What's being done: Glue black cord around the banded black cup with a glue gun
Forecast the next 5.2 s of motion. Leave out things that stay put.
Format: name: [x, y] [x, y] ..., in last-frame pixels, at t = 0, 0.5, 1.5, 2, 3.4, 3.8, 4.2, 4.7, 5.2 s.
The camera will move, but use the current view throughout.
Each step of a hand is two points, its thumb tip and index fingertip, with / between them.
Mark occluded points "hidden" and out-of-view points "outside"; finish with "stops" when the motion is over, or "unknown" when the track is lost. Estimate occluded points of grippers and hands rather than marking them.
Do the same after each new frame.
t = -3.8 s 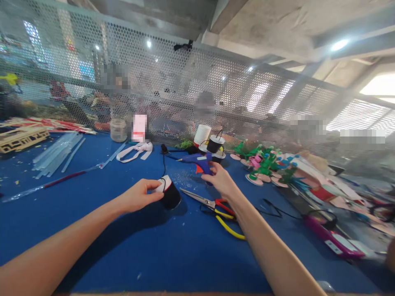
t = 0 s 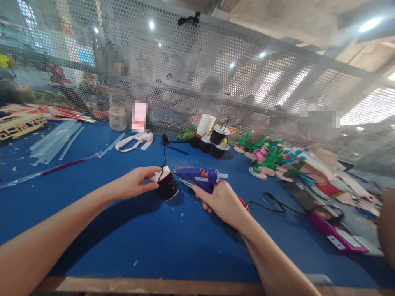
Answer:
black cup with white band: [167, 183] [167, 183] [166, 183] [168, 184] [170, 188] [172, 187] [174, 188] [170, 191] [173, 189]
blue glue gun: [200, 178] [199, 180] [200, 176] [202, 162] hidden [197, 167] stops
black cord: [165, 155] [165, 156] [165, 156] [164, 157] [176, 157] [177, 156] [176, 156] stops
left hand: [160, 185]/[165, 178] [161, 186]/[165, 179] [160, 185]/[166, 174] [160, 186]/[167, 171] [165, 188]/[170, 172] [165, 188]/[172, 173] [166, 189]/[173, 173] [172, 193]/[172, 189] [171, 193]/[171, 192]
right hand: [193, 186]/[199, 197] [192, 190]/[196, 199] [193, 185]/[198, 196] [199, 165]/[204, 174] [181, 170]/[182, 173] [182, 168]/[184, 173] [185, 167]/[182, 175] [178, 175]/[177, 179] [180, 171]/[179, 176]

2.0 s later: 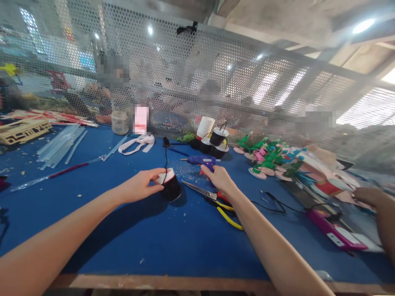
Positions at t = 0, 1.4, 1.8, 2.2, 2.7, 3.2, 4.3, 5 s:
black cup with white band: [170, 185] [173, 188] [175, 187] [177, 188] [173, 191] [176, 190] [165, 176] [178, 201]
blue glue gun: [203, 163] hidden [199, 168] [199, 168] [199, 168] [199, 168] [199, 168] [195, 168]
black cord: [167, 159] [178, 158] [179, 158] [178, 158] [175, 162] [177, 161] [168, 156] [171, 166]
left hand: [163, 187]/[169, 172] [168, 188]/[173, 173] [169, 188]/[174, 174] [169, 189]/[175, 174] [175, 193]/[174, 189] [174, 193]/[174, 192] [163, 173]/[163, 175] [174, 197]/[174, 202]
right hand: [200, 166]/[205, 175] [183, 171]/[184, 173] [184, 169]/[186, 174] [186, 168]/[184, 176] [180, 176]/[179, 180] [182, 172]/[181, 176] [202, 220]/[211, 231] [169, 152]/[160, 162]

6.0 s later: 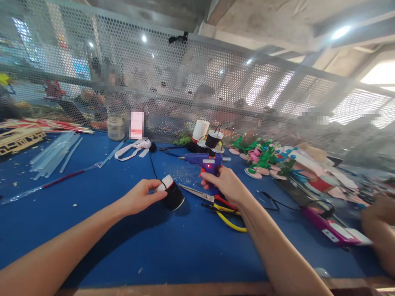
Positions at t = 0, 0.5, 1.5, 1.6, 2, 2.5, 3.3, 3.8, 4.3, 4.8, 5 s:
blue glue gun: [206, 163] [202, 189] [197, 196] [198, 195] [200, 193] [199, 195] [201, 194] [203, 193] [204, 190] stops
left hand: [168, 193]/[164, 198] [168, 194]/[163, 198] [166, 193]/[165, 195] [166, 193]/[167, 193] [167, 193]/[168, 193] [167, 193]/[167, 193] [167, 194]/[167, 195] [168, 194]/[170, 191] [168, 195]/[171, 188] [167, 195]/[172, 184] [167, 195]/[171, 184]
right hand: [200, 174]/[200, 174] [193, 197]/[196, 204] [192, 203]/[191, 205] [193, 201]/[193, 205] [194, 201]/[192, 206] [192, 204]/[194, 209] [194, 202]/[194, 208] [194, 201]/[201, 208] [196, 198]/[203, 207] stops

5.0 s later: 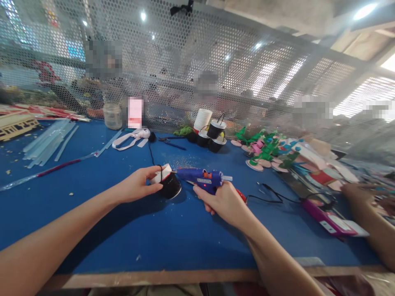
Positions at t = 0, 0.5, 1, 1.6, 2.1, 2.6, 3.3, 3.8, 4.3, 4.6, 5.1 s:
blue glue gun: [203, 178] [201, 181] [196, 186] [201, 176] [202, 158] hidden hidden [193, 166] stops
black cord: [152, 155] [151, 155] [151, 155] [150, 155] [148, 154] [148, 154] [165, 156] [168, 154] [167, 153] [166, 156] [165, 159]
left hand: [164, 185]/[169, 175] [163, 186]/[169, 177] [163, 185]/[168, 178] [162, 186]/[169, 175] [161, 185]/[167, 163] [162, 187]/[166, 160] [163, 186]/[169, 168] [164, 187]/[168, 182] [163, 189]/[165, 186] [167, 190]/[168, 186] [167, 188]/[164, 190]
right hand: [194, 187]/[200, 196] [192, 190]/[200, 200] [189, 195]/[196, 202] [193, 185]/[200, 195] [198, 163]/[200, 168] [176, 152]/[175, 159] [173, 167]/[177, 168] [178, 166]/[181, 171] [181, 164]/[180, 174] [175, 170]/[175, 175] [172, 172]/[174, 176]

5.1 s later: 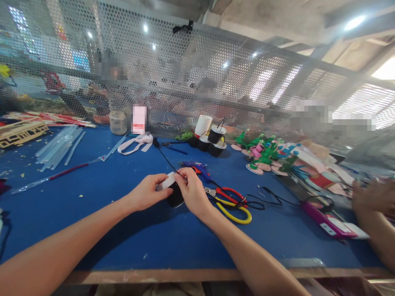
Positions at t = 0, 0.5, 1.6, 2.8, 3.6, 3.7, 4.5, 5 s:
blue glue gun: [199, 169] [199, 169] [199, 169] [201, 179] [202, 183] [202, 182] [204, 180] [207, 177]
black cord: [170, 162] [167, 162] [159, 164] stops
left hand: [172, 190]/[169, 191] [172, 188]/[168, 190] [172, 191]/[172, 193] [167, 182]/[164, 186] [169, 183]/[167, 186] [169, 183]/[167, 186] [168, 185]/[167, 188] [169, 187]/[167, 189]
right hand: [177, 174]/[178, 178] [173, 178]/[173, 180] [185, 151]/[184, 150] [194, 191]/[198, 199] [196, 194]/[204, 205] [196, 194]/[204, 204] [198, 192]/[204, 202] [199, 190]/[205, 203]

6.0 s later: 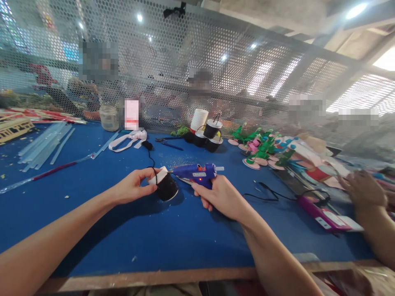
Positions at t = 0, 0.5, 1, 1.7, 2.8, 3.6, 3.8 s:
blue glue gun: [198, 173] [198, 177] [194, 183] [198, 172] stops
right hand: [192, 184]/[198, 198] [191, 189]/[197, 201] [188, 196]/[194, 207] [191, 183]/[197, 195] [191, 188]/[197, 201] [191, 187]/[197, 200] [192, 185]/[197, 196]

